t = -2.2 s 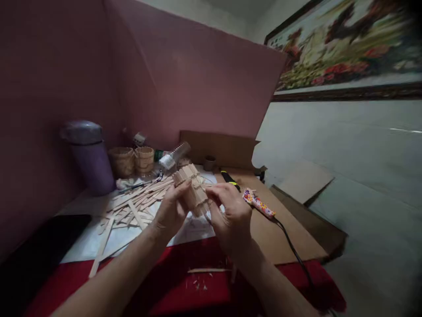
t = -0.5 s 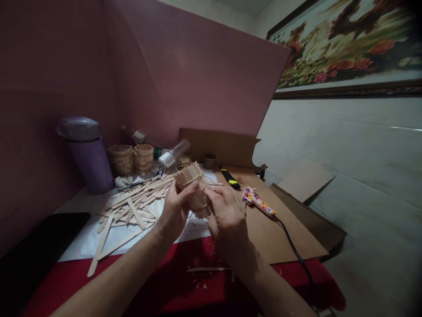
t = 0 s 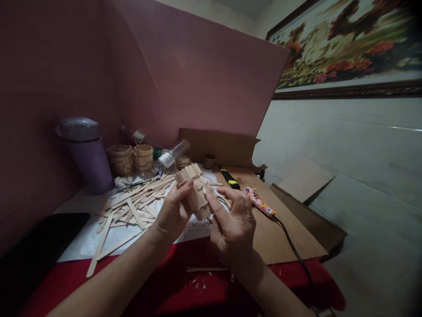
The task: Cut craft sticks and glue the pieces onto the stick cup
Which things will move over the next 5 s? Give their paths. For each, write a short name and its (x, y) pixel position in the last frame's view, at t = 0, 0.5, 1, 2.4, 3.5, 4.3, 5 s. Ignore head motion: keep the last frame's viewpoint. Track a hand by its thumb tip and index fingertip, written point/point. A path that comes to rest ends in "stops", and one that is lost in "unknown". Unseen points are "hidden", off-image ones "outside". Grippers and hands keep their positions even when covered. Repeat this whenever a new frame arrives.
craft stick cup with twine bands and flower decoration: (195, 190) (195, 190) (195, 190) (193, 188) (197, 191) (200, 195) (206, 182)
left hand: (193, 180)/(198, 175) (197, 182)/(197, 171) (191, 178)/(198, 175) (188, 178)/(196, 174) (190, 179)/(198, 175) (196, 184)/(201, 172) (186, 170)/(192, 171)
right hand: (219, 208)/(208, 190) (213, 211)/(203, 193) (220, 212)/(206, 192) (211, 204)/(197, 185) (219, 207)/(214, 199) (201, 190)/(207, 178) (207, 195)/(214, 180)

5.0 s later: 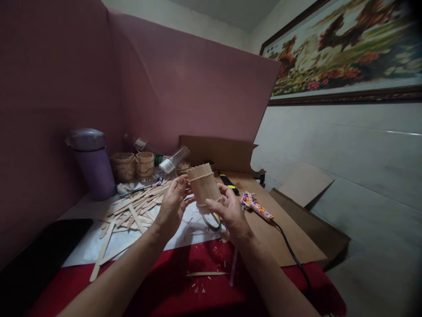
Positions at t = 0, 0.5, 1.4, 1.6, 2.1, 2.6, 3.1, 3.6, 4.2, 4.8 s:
craft stick cup with twine bands and flower decoration: (204, 188) (213, 189) (213, 190) (213, 188) (207, 193) (199, 190) (201, 194) (195, 195) stops
left hand: (186, 177)/(191, 177) (187, 178)/(191, 181) (196, 184)/(197, 186) (195, 184)/(195, 186) (203, 189)/(204, 186) (197, 196)/(197, 178) (188, 182)/(197, 180) (184, 186)/(189, 172) (181, 181)/(185, 174) (180, 185)/(185, 172)
right hand: (205, 200)/(212, 185) (227, 191)/(205, 194) (225, 192)/(205, 195) (226, 191)/(213, 188) (209, 206)/(226, 183) (197, 213)/(216, 187) (207, 211)/(212, 193) (193, 218)/(211, 192) (194, 223)/(198, 207) (194, 219)/(209, 196)

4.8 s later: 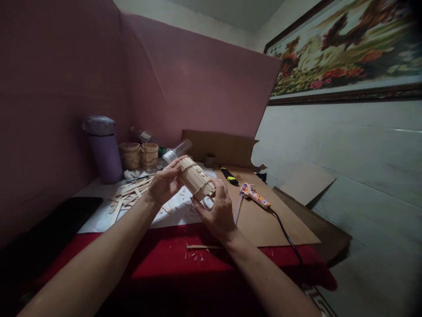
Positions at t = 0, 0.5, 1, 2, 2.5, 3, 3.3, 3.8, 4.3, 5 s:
craft stick cup with twine bands and flower decoration: (195, 179) (190, 179) (189, 182) (187, 182) (186, 183) (186, 185) (185, 185) (184, 185) (184, 184) (180, 175)
left hand: (182, 166)/(187, 156) (182, 161)/(180, 155) (199, 177)/(190, 161) (195, 174)/(187, 160) (194, 178)/(193, 161) (196, 183)/(193, 167) (193, 178)/(193, 165) (193, 181)/(191, 164) (195, 182)/(189, 164) (176, 158)/(176, 160)
right hand: (194, 197)/(209, 177) (192, 197)/(207, 180) (215, 184)/(215, 180) (214, 183)/(210, 189) (211, 184)/(208, 189) (209, 186)/(208, 192) (208, 187)/(208, 193) (210, 185)/(208, 194) (208, 186)/(207, 197) (198, 192)/(204, 179)

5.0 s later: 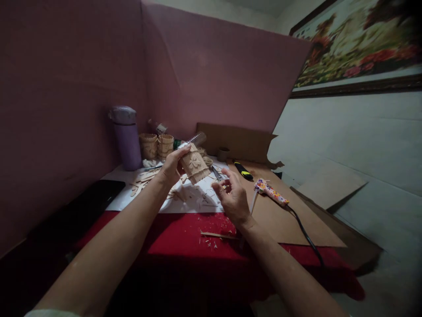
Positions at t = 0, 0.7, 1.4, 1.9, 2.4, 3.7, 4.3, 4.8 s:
craft stick cup with twine bands and flower decoration: (194, 164) (192, 161) (194, 165) (196, 168) (198, 171) (185, 160) (201, 168) (202, 166)
left hand: (192, 147)/(191, 149) (184, 142)/(184, 146) (190, 145)/(192, 147) (197, 149)/(197, 151) (199, 152)/(196, 158) (191, 145)/(176, 142) (189, 148)/(186, 149) (213, 170)/(196, 151)
right hand: (214, 180)/(219, 169) (281, 137)/(276, 154) (206, 172)/(212, 180) (204, 170)/(205, 175) (211, 167)/(212, 173) (257, 150)/(259, 154) (230, 167)/(229, 170) (231, 168)/(227, 180)

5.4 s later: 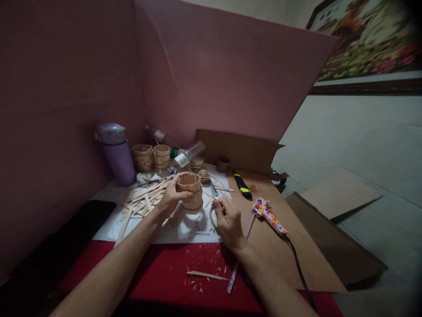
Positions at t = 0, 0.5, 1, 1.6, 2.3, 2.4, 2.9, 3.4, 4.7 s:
left hand: (195, 195)/(191, 175) (201, 201)/(195, 171) (197, 195)/(190, 168) (203, 192)/(193, 167) (204, 189)/(199, 166) (202, 191)/(197, 167) (202, 196)/(192, 167) (202, 195)/(193, 169) (190, 179)/(181, 169)

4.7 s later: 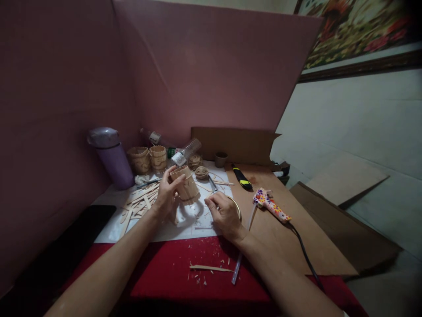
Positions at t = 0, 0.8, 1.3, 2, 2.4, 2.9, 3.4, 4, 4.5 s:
craft stick cup with twine bands and flower decoration: (186, 185) (194, 188) (200, 191) (201, 189) (201, 188) (192, 178) stops
left hand: (185, 174)/(177, 167) (185, 178)/(188, 172) (188, 178)/(190, 169) (188, 183)/(191, 168) (188, 182)/(191, 168) (198, 178)/(195, 161) (197, 175)/(194, 165) (201, 176)/(199, 162) (199, 170)/(195, 157)
right hand: (207, 199)/(207, 207) (196, 209)/(207, 186) (201, 204)/(219, 175) (200, 204)/(223, 174) (201, 205)/(220, 178) (218, 190)/(233, 173) (221, 189)/(233, 173) (221, 189)/(230, 175) (230, 181)/(232, 182)

